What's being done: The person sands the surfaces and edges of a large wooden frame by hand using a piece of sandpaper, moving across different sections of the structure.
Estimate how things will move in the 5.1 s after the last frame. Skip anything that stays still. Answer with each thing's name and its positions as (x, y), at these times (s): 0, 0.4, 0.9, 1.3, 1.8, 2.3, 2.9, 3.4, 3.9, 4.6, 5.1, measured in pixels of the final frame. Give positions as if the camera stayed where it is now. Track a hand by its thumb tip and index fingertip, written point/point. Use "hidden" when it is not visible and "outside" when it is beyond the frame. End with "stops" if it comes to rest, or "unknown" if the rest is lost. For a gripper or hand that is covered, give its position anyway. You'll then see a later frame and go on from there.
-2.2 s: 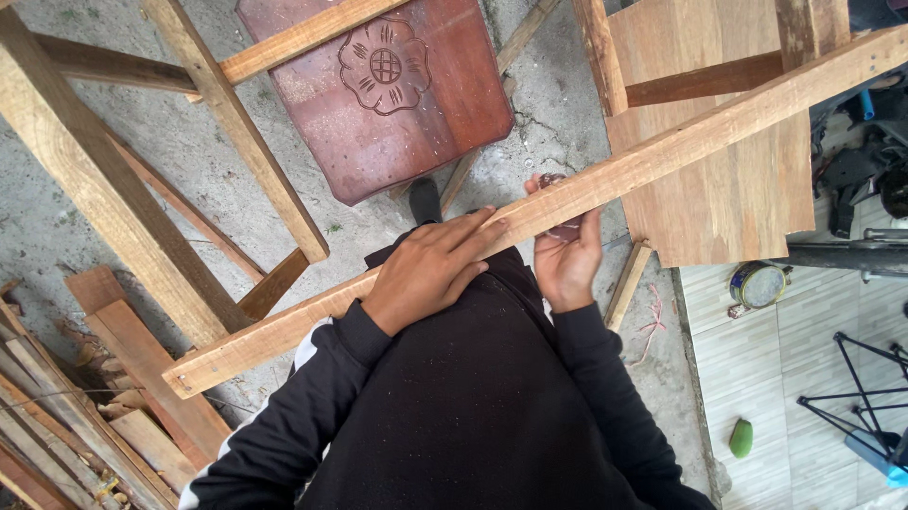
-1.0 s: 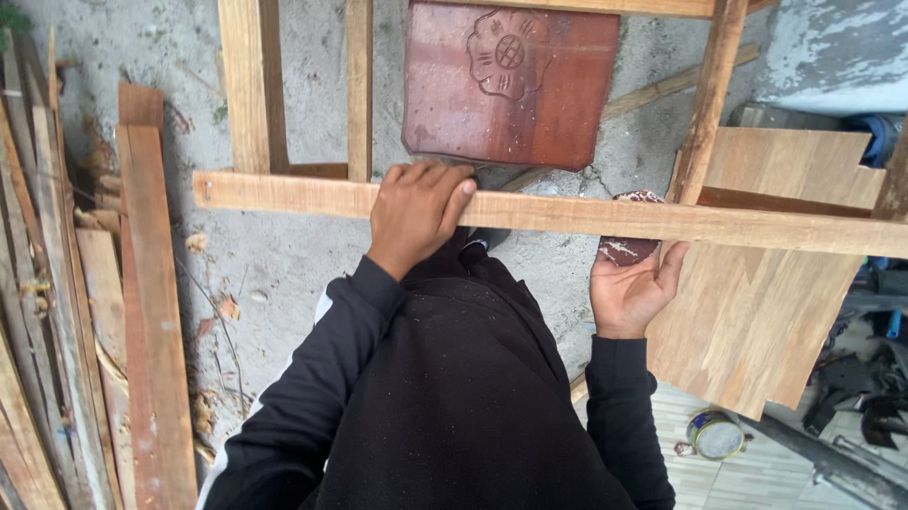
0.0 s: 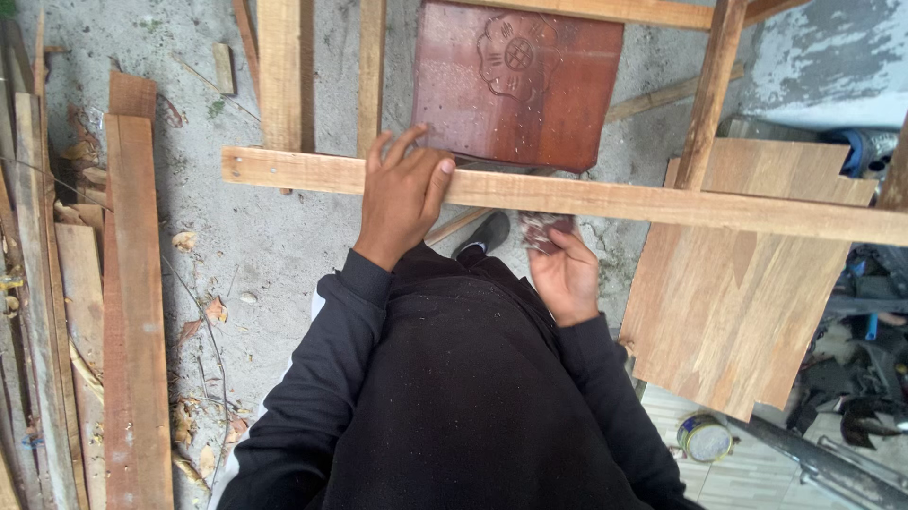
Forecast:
dark reddish-brown piece of sandpaper: (545, 228) (459, 221) (424, 217) (382, 217) (393, 217) (404, 217) (480, 232) (543, 218) (609, 221) (426, 210) (418, 211)
left hand: (452, 159)/(452, 162) (436, 167)/(439, 157) (351, 151)/(355, 135) (342, 150)/(344, 134) (328, 148)/(335, 128) (394, 160)/(412, 129) (499, 200)/(522, 163) (539, 185)/(555, 151) (603, 192)/(619, 162) (425, 175)/(451, 152) (424, 164)/(450, 145)
right hand: (554, 230)/(555, 199) (473, 218)/(463, 191) (441, 213)/(429, 191) (395, 209)/(382, 189) (363, 211)/(356, 189) (421, 216)/(420, 187) (484, 220)/(477, 206) (552, 227)/(561, 201) (616, 230)/(630, 202) (438, 210)/(449, 178) (388, 208)/(390, 188)

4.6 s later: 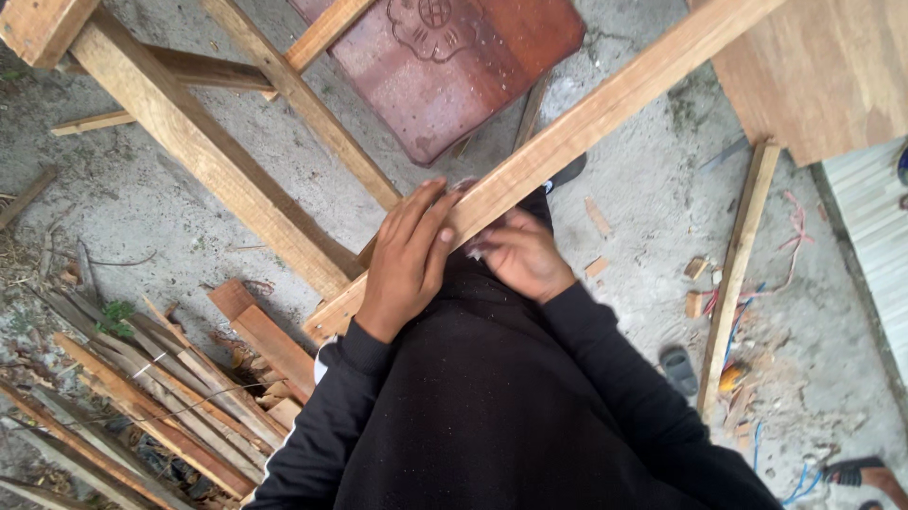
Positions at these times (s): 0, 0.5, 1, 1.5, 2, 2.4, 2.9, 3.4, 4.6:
dark reddish-brown piece of sandpaper: (475, 238) (470, 245) (465, 253) (460, 260) (534, 192) (582, 153) (650, 99) (727, 37) outside
left hand: (450, 230)/(453, 190) (441, 225)/(447, 187) (442, 230)/(454, 196) (447, 237)/(461, 208) (497, 232)/(494, 179) (641, 130)/(644, 62) (713, 48)/outside (739, 8)/outside outside
right hand: (485, 230)/(470, 195) (447, 261)/(434, 244) (424, 281)/(410, 270) (467, 260)/(455, 237) (541, 200)/(532, 169) (566, 166)/(539, 151) (626, 127)/(604, 109) (748, 28)/(730, 3) outside

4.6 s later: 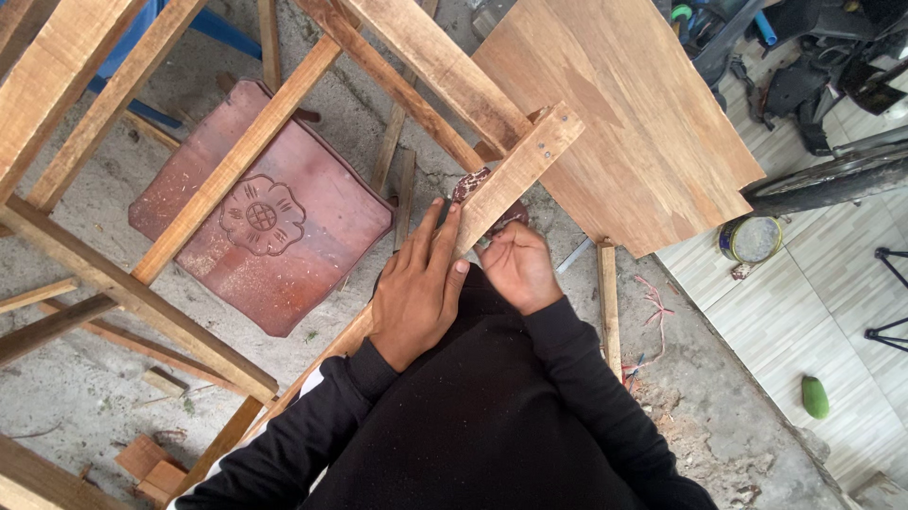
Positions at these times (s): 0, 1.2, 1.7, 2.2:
dark reddish-brown piece of sandpaper: (490, 207) (426, 271) (382, 304) (348, 346)
left hand: (464, 261)/(452, 206) (333, 356)/(322, 330) (284, 429)/(284, 394) (229, 487)/(220, 456)
right hand: (501, 229)/(484, 204) (433, 289)/(427, 273) (395, 331)/(383, 307) (364, 368)/(353, 342)

